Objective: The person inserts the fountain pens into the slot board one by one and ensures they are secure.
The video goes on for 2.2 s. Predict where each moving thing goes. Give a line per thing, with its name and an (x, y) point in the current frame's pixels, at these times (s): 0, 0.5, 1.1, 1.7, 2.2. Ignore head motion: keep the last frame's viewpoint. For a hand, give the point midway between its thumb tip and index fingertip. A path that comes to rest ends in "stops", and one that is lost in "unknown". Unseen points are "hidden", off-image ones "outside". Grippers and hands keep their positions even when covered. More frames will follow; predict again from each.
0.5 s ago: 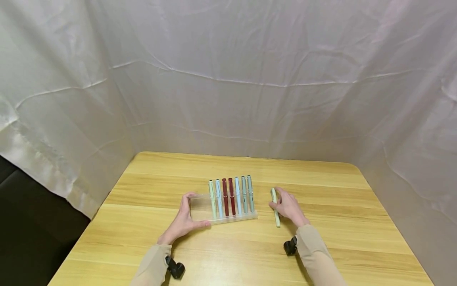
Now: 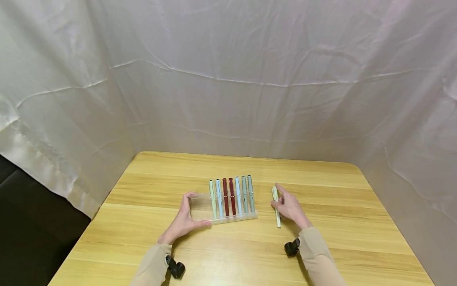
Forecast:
pale green fountain pen: (276, 207) (275, 206) (274, 206) (265, 203) (250, 201)
right hand: (275, 192) (275, 192) (276, 190) (270, 188) (256, 188)

